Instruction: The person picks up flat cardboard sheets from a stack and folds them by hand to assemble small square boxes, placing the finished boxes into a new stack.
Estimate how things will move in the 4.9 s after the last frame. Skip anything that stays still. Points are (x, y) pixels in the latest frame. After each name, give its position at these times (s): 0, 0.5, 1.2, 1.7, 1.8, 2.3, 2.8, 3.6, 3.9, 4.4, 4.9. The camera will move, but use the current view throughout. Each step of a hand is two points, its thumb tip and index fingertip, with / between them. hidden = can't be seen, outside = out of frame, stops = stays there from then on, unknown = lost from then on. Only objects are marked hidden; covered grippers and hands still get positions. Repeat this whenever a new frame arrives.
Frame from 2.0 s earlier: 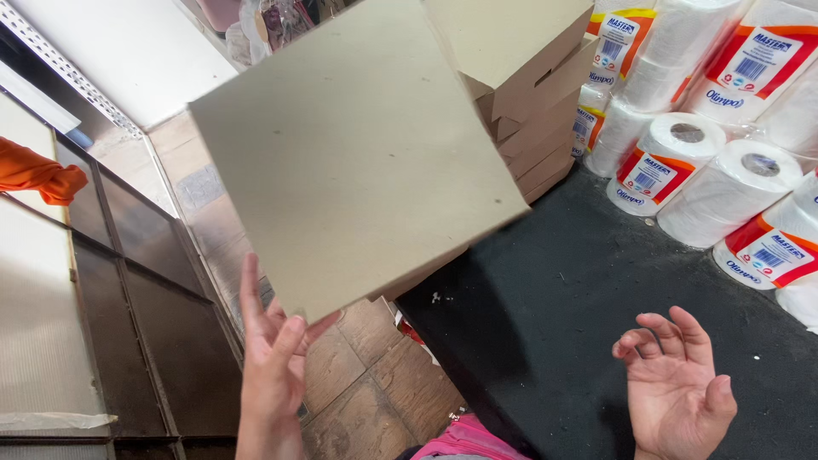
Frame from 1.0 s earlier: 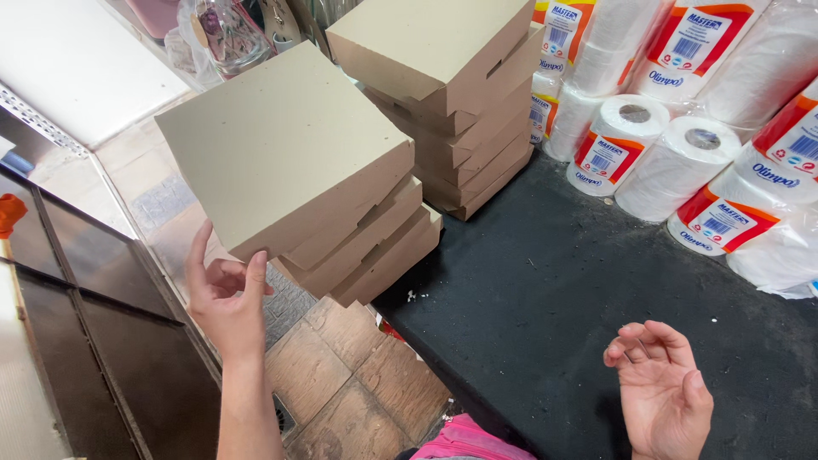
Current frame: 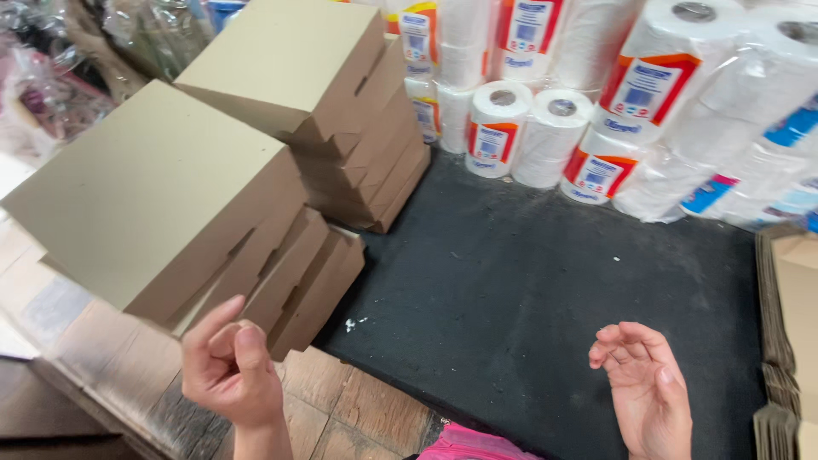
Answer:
foldable brown cardboard box: (800, 300) (800, 300) (800, 300) outside outside outside outside outside outside outside outside
left hand: (234, 325)/(220, 306) (492, 272)/(508, 283) outside outside outside outside outside outside outside outside unknown
right hand: (663, 367)/(621, 328) outside outside outside outside outside outside outside outside outside outside

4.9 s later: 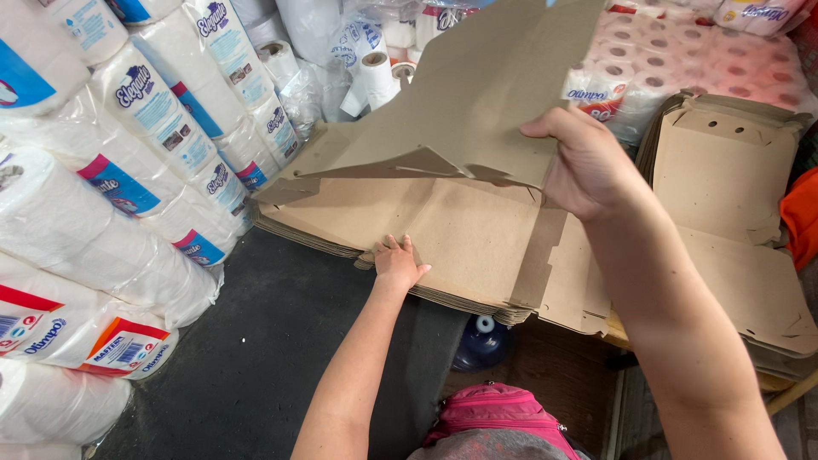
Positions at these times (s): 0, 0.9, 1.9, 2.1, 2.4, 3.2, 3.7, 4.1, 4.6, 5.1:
foldable brown cardboard box: (415, 121) (451, 270) (181, 422) (191, 394) (193, 377) (193, 368) (195, 370) (189, 370) stops
right hand: (526, 124)/(512, 92) (717, 265)/(688, 247) (107, 311)/(103, 323) (108, 302)/(98, 312) (125, 330)/(76, 322) (375, 359)/(368, 359) (359, 378)/(359, 376) (355, 379)/(356, 375) outside outside

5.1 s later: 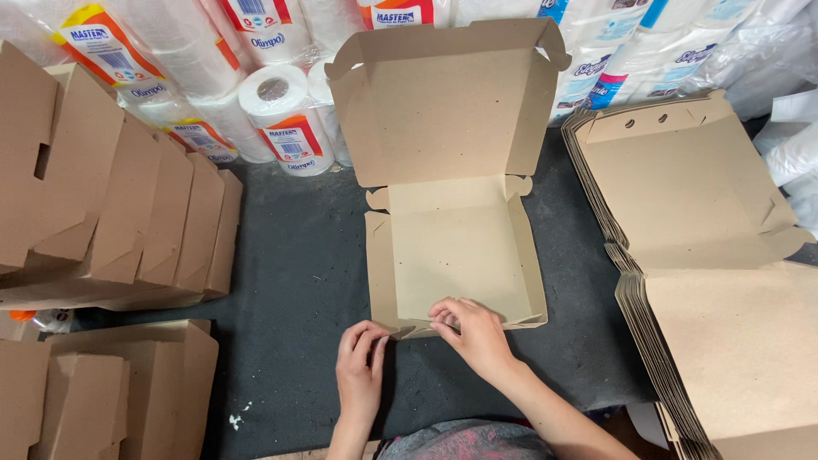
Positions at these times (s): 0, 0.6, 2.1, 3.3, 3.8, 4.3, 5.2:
foldable brown cardboard box: (447, 192) (448, 193) (488, 230) (485, 233) (477, 229) (476, 227) (391, 242)
left hand: (382, 339)/(385, 337) (407, 335)/(408, 332) (405, 354)/(411, 318) (396, 295)/(393, 271) (396, 294)/(392, 271) (394, 296)/(395, 285) (365, 325)/(345, 305)
right hand: (433, 328)/(431, 320) (434, 334)/(442, 329) (578, 275)/(602, 308) (483, 283)/(482, 311) (463, 286)/(459, 285) (468, 281)/(464, 291) (543, 309)/(545, 288)

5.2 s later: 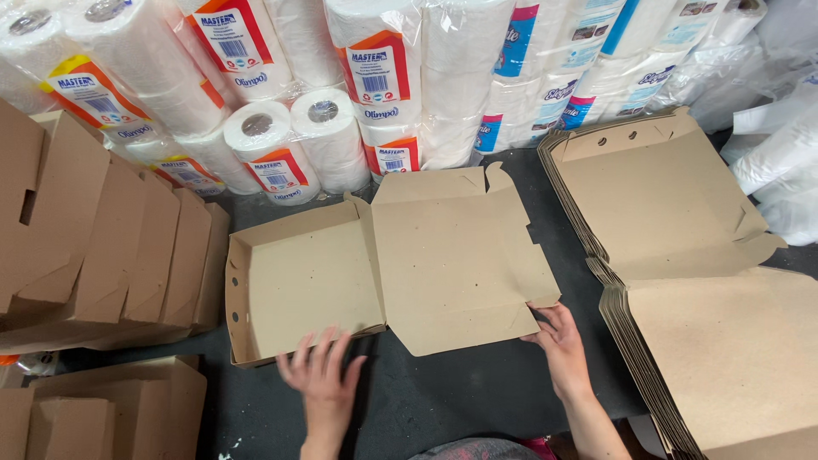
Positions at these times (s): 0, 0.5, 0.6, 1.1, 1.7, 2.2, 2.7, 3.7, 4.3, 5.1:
foldable brown cardboard box: (381, 266) (382, 267) (382, 268) (376, 269) (377, 268) (380, 268) (378, 268) (383, 270) (423, 274) (404, 242)
left hand: (357, 351)/(337, 332) (422, 339)/(435, 311) (434, 337)/(444, 326) (425, 314)/(429, 301) (425, 314)/(432, 313) (433, 324)/(439, 321) (431, 324)/(437, 322) (431, 326)/(440, 323) (411, 203)/(381, 158) (342, 128)/(349, 129)
right hand: (533, 326)/(534, 305) (550, 331)/(550, 298) (549, 323)/(553, 299) (547, 319)/(548, 310) (527, 311)/(525, 313) (535, 312)/(532, 311) (530, 312)/(524, 316) (534, 310)/(548, 286) (572, 309)/(586, 270) (609, 306)/(621, 272)

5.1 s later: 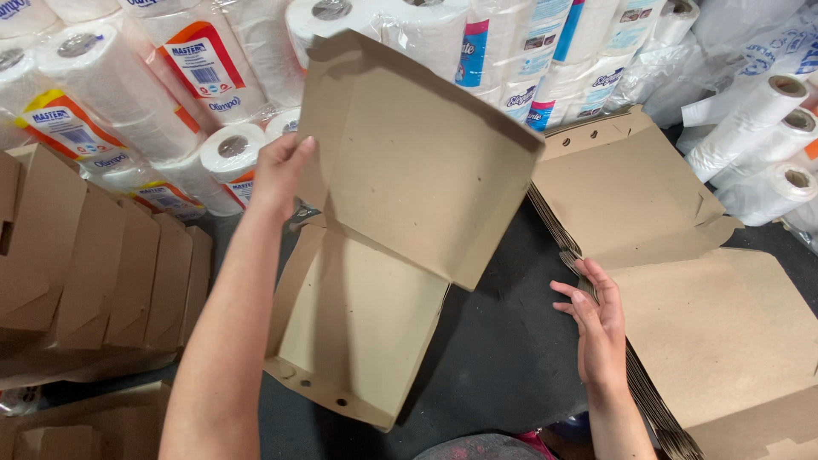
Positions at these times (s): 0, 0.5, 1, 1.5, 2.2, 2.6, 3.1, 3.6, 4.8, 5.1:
foldable brown cardboard box: (383, 249) (313, 233) (368, 281) (383, 271) (380, 262) (384, 258) (383, 257) (387, 259) (419, 261) (419, 261)
left hand: (314, 143)/(322, 144) (175, 252)/(187, 248) (277, 361)/(275, 350) (316, 358)/(318, 368) (377, 333)/(387, 322) (393, 307)/(395, 314) (392, 310)/(393, 314) (408, 305)/(410, 305) (283, 365)/(289, 357) (278, 364)/(287, 358)
right hand: (580, 293)/(589, 261) (566, 296)/(578, 271) (462, 350)/(465, 318) (481, 317)/(485, 314) (482, 296)/(488, 295) (482, 296)/(488, 296) (483, 296)/(489, 296) (482, 297)/(489, 299) (401, 355)/(404, 343) (393, 347)/(401, 342)

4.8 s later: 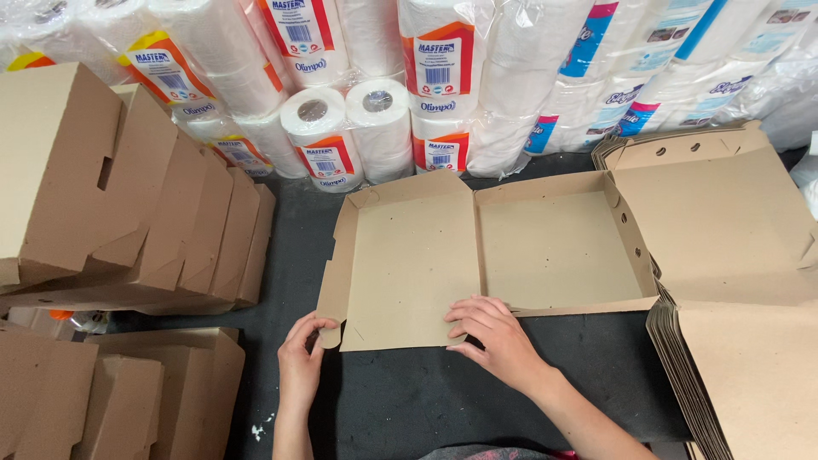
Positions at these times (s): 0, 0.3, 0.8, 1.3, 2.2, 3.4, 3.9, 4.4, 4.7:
foldable brown cardboard box: (479, 256) (479, 256) (481, 249) (477, 252) (472, 284) (492, 306) (487, 307) (487, 306) (476, 306)
left hand: (329, 334)/(336, 327) (324, 332)/(333, 328) (323, 327)/(326, 327) (325, 333)/(327, 330) (332, 313)/(297, 312) (434, 374)/(399, 301) (401, 354)/(394, 320) (406, 354)/(405, 331) (394, 358)/(392, 330)
right hand: (448, 348)/(454, 337) (441, 339)/(450, 335) (448, 294)/(452, 295) (445, 298)/(450, 301) (443, 350)/(447, 348) (610, 371)/(578, 344) (572, 368)/(569, 342) (568, 368)/(562, 346) (544, 360)/(545, 349)

